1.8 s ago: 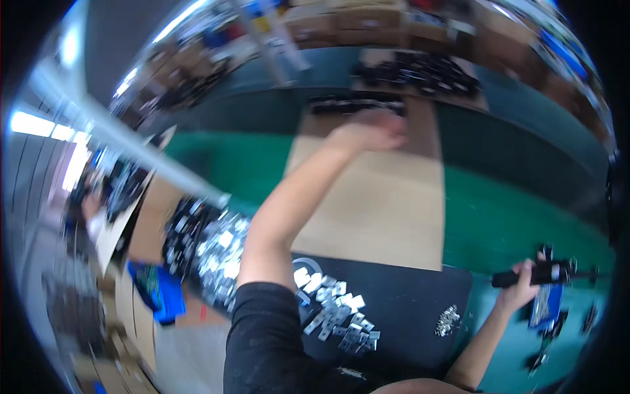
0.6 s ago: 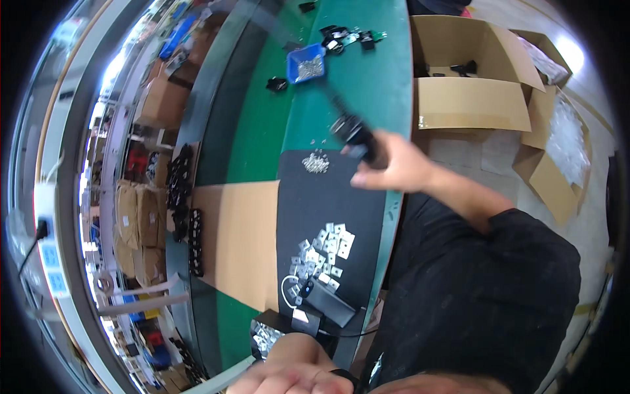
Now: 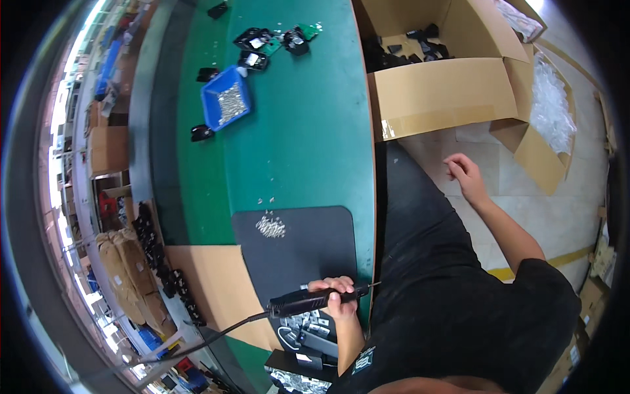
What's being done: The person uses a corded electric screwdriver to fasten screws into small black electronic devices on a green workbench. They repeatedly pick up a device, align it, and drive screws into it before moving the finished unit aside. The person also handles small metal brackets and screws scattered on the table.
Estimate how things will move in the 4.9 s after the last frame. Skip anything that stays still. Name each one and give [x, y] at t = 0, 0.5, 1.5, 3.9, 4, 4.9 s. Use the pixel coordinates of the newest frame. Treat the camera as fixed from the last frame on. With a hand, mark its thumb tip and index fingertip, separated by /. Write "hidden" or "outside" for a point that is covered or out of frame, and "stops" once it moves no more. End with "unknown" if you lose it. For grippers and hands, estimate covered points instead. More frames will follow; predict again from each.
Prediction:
black corded electric screwdriver: [313, 300] [312, 302] [320, 274] [315, 274] [309, 271] [308, 275]
left hand: [334, 293]/[324, 285] [332, 296]/[327, 284] [338, 269]/[333, 265] [331, 271]/[329, 261] [328, 270]/[325, 260] [327, 272]/[323, 262]
right hand: [452, 162]/[446, 162] [432, 201]/[423, 210] unknown

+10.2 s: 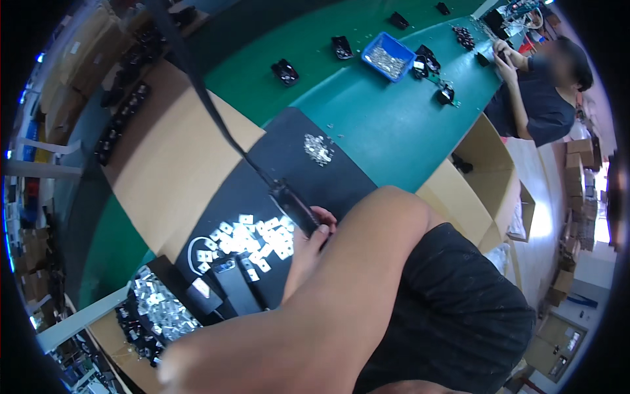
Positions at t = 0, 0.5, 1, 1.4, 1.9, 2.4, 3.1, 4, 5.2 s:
black corded electric screwdriver: [297, 210] [316, 225] [335, 211] [419, 103] [409, 90] [376, 74] [394, 77] [390, 84] [435, 120]
small black electronic device: [285, 72] [285, 72] [285, 72] [285, 72] [285, 72] [285, 72] [285, 72] [268, 153] [280, 170]
small square metal bracket: hidden hidden hidden hidden [268, 227] [265, 193] [247, 91] [266, 155] [278, 167]
left hand: [327, 226]/[325, 214] [335, 221]/[335, 218] [350, 239]/[341, 220] [261, 229]/[253, 217] [267, 229]/[261, 225] [262, 194]/[258, 190] [246, 93]/[241, 90] [264, 151]/[259, 142] [340, 185]/[339, 176]

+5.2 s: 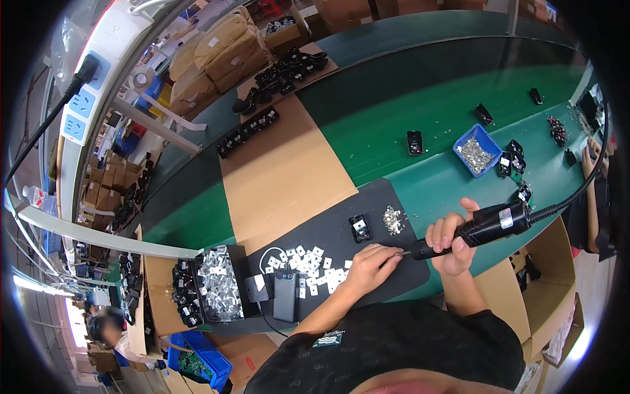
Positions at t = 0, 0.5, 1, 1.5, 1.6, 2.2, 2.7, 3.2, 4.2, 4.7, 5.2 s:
black corded electric screwdriver: [474, 230] [470, 210] [499, 198] [477, 206] [472, 207] [449, 212] [440, 229] [420, 204] [396, 200] [442, 176] [465, 180]
small black electronic device: [360, 229] [360, 229] [360, 229] [360, 229] [360, 229] [360, 229] [360, 229] [362, 228] [366, 232] [352, 199] [285, 105]
small square metal bracket: [359, 226] [359, 226] [359, 226] [359, 226] [359, 226] [359, 226] [359, 226] [360, 224] [363, 228] [348, 196] [285, 104]
left hand: [398, 257]/[399, 250] [401, 241]/[402, 238] [415, 223]/[417, 217] [402, 251]/[407, 249] [397, 254]/[402, 252] [384, 260]/[385, 260] [383, 263]/[387, 256] [365, 249]/[352, 209] [372, 246]/[363, 215] [354, 211]/[345, 184] [291, 115]/[279, 97]
right hand: [459, 241]/[463, 194] [453, 214]/[460, 178] [483, 192]/[492, 169] [461, 214]/[468, 167] [453, 216]/[459, 168] [426, 235]/[440, 174] [431, 250]/[440, 182] [394, 213]/[412, 170] [364, 213]/[375, 189] [423, 184]/[442, 139] [453, 183]/[471, 155]

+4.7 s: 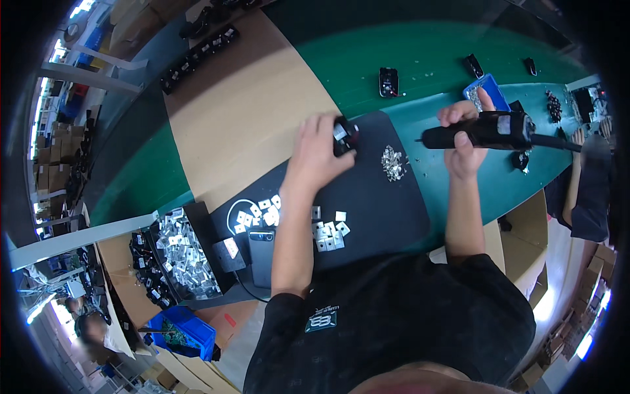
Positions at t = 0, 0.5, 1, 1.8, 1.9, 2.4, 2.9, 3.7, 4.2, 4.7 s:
black corded electric screwdriver: [479, 131] [487, 137] [492, 136] [473, 128] [471, 128] [490, 134] [485, 136] [485, 137] [489, 170] [486, 179]
small black electronic device: [344, 136] [248, 21] [247, 28] hidden hidden hidden hidden hidden hidden hidden
small black electronic device: [389, 82] [389, 82] [389, 82] [389, 82] [389, 82] [389, 82] [389, 82] [352, 99] [365, 209] hidden
small square metal bracket: [340, 132] [249, 20] hidden hidden hidden hidden hidden hidden hidden hidden
small square metal bracket: hidden hidden hidden [341, 230] [341, 230] [353, 226] [361, 123] [357, 93] [369, 207] hidden
left hand: [347, 151]/[335, 116] [255, 33]/[241, 13] [256, 38]/[243, 20] [341, 241]/[333, 227] [341, 240]/[333, 226] [351, 234]/[351, 221] [355, 131]/[350, 124] [353, 93]/[347, 82] [375, 213]/[372, 187] [396, 202]/[392, 196]
right hand: [459, 136]/[480, 87] [476, 137]/[492, 109] [476, 133]/[497, 110] [455, 128]/[460, 100] [453, 128]/[456, 99] [475, 137]/[473, 102] [472, 142]/[467, 108] [474, 144]/[467, 109] [490, 176]/[486, 127] [492, 186]/[490, 136]

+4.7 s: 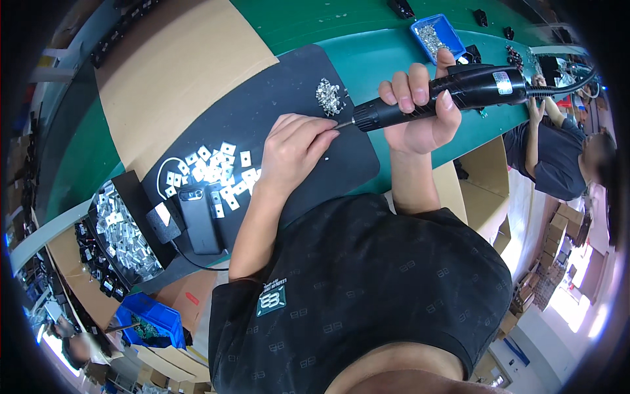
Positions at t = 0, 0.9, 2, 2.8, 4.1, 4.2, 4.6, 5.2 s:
black corded electric screwdriver: [443, 95] [449, 98] [389, 106] [387, 100] [397, 107] [400, 109] stops
small black electronic device: hidden hidden [306, 147] [305, 146] [306, 144] [306, 143] [302, 134] [302, 134]
left hand: [335, 135]/[329, 127] [344, 146]/[335, 127] [314, 162]/[305, 121] [312, 162]/[303, 119] [319, 163]/[303, 118] [317, 161]/[303, 125] [311, 152]/[306, 143] [316, 154]/[304, 151]
right hand: [451, 102]/[443, 47] [446, 112]/[438, 51] [346, 121]/[361, 79] [352, 115]/[362, 73] [378, 118]/[386, 67] [384, 119]/[390, 68] [392, 120]/[394, 68] [389, 125]/[389, 70]

